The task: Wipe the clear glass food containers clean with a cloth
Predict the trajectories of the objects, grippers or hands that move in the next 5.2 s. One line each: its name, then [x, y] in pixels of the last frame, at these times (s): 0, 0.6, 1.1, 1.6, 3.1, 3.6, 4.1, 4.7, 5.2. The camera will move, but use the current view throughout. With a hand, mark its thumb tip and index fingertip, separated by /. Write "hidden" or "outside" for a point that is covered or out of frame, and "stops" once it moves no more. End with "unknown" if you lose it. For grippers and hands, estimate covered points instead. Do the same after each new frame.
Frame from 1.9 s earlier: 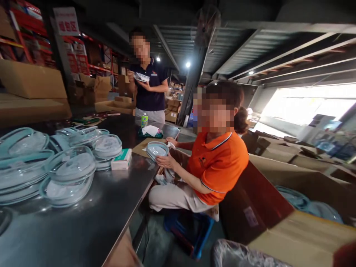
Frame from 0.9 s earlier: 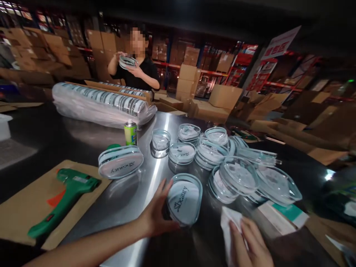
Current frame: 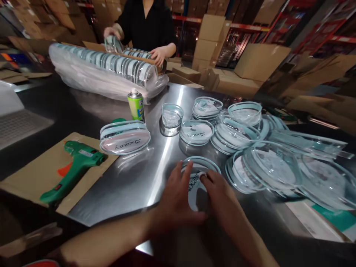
clear oval container with light blue trim: [199, 182] [204, 187] [205, 188] [206, 196] [202, 192] stops
white wiping cloth: [204, 177] [201, 182] [204, 190] hidden [252, 175] [231, 170] [231, 169] stops
green spray can: [136, 106] [136, 106] [136, 106] [136, 106] [136, 106] [136, 106] [138, 108] [166, 173] [158, 191]
left hand: [203, 217]/[191, 165] [204, 228]/[194, 165] [203, 229]/[195, 165] [201, 230]/[197, 166] [95, 87]/[92, 99] [136, 108]/[125, 94] [143, 93]/[140, 90] [189, 181]/[214, 162] [190, 216]/[210, 196]
right hand: [208, 196]/[199, 192] [209, 197]/[199, 199] [212, 203]/[199, 198] [205, 212]/[200, 204] [255, 177]/[248, 179] [229, 176]/[224, 169] [231, 174]/[227, 170] [234, 172]/[224, 165] [232, 173]/[226, 164]

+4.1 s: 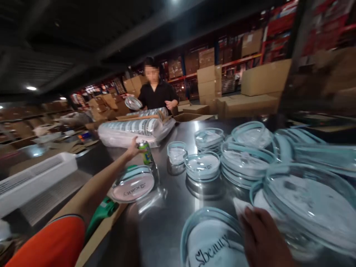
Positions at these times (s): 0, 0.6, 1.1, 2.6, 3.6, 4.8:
white wiping cloth: [241, 209] [240, 209] [239, 207] [244, 209] [218, 244] hidden
green spray can: [145, 153] [158, 217] [154, 242] hidden [161, 165] [161, 165]
left hand: [146, 141]/[145, 139] [176, 227]/[198, 199] outside/[212, 253] unknown
right hand: [243, 218]/[238, 212] [245, 214]/[233, 204] [244, 216]/[235, 202] [251, 217]/[241, 202] [225, 249]/[210, 249] outside/[200, 256]

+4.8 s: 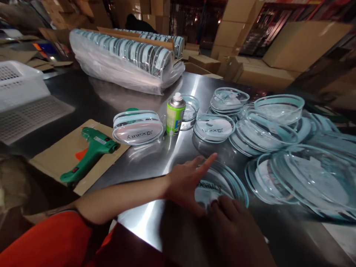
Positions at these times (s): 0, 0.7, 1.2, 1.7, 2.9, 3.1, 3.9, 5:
clear oval container with light blue trim: [219, 188] [217, 185] [217, 186] [215, 186] [212, 188] [213, 190] [217, 174] [229, 177]
white wiping cloth: hidden [217, 182] [221, 178] [226, 174] [215, 173] [219, 195] [269, 179] [271, 186]
left hand: [207, 214]/[217, 152] [202, 212]/[219, 155] [198, 208]/[215, 152] [196, 207]/[216, 153] [192, 207]/[217, 154] [192, 208]/[216, 153] [193, 192]/[214, 140] [203, 197]/[251, 197]
right hand: [216, 202]/[207, 193] [217, 194]/[206, 188] [213, 194]/[205, 196] [221, 189]/[213, 189] [220, 190]/[211, 189] [222, 197]/[216, 198] [272, 174]/[260, 173] [279, 186]/[261, 174]

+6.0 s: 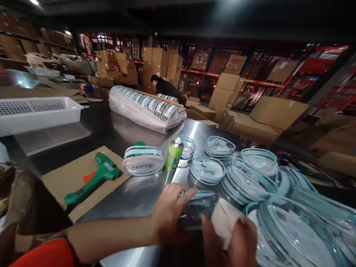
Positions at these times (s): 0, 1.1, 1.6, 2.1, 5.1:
clear oval container with light blue trim: [197, 209] hidden [189, 192] [191, 191] outside
white wiping cloth: [225, 220] hidden hidden [224, 234] hidden

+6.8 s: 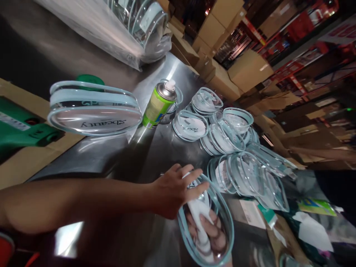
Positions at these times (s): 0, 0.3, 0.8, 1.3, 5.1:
clear oval container with light blue trim: [207, 222] [208, 221] [208, 225] [209, 224] [210, 230]
white wiping cloth: [201, 220] [203, 222] [199, 230] [210, 227] hidden
left hand: [186, 208]/[208, 183] [187, 211]/[208, 184] [187, 215]/[209, 188] [188, 213]/[209, 186] [186, 214]/[212, 197]

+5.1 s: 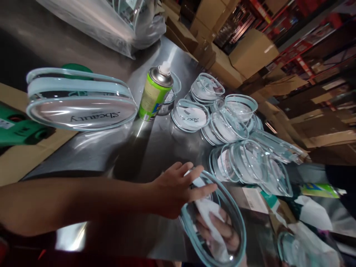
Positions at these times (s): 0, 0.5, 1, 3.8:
clear oval container with light blue trim: [213, 219] [209, 216] [204, 213] [226, 154]
white wiping cloth: hidden [201, 217] hidden [296, 209]
left hand: [188, 204]/[214, 186] [186, 202]/[213, 184] [185, 197]/[207, 180] [218, 142]/[209, 134]

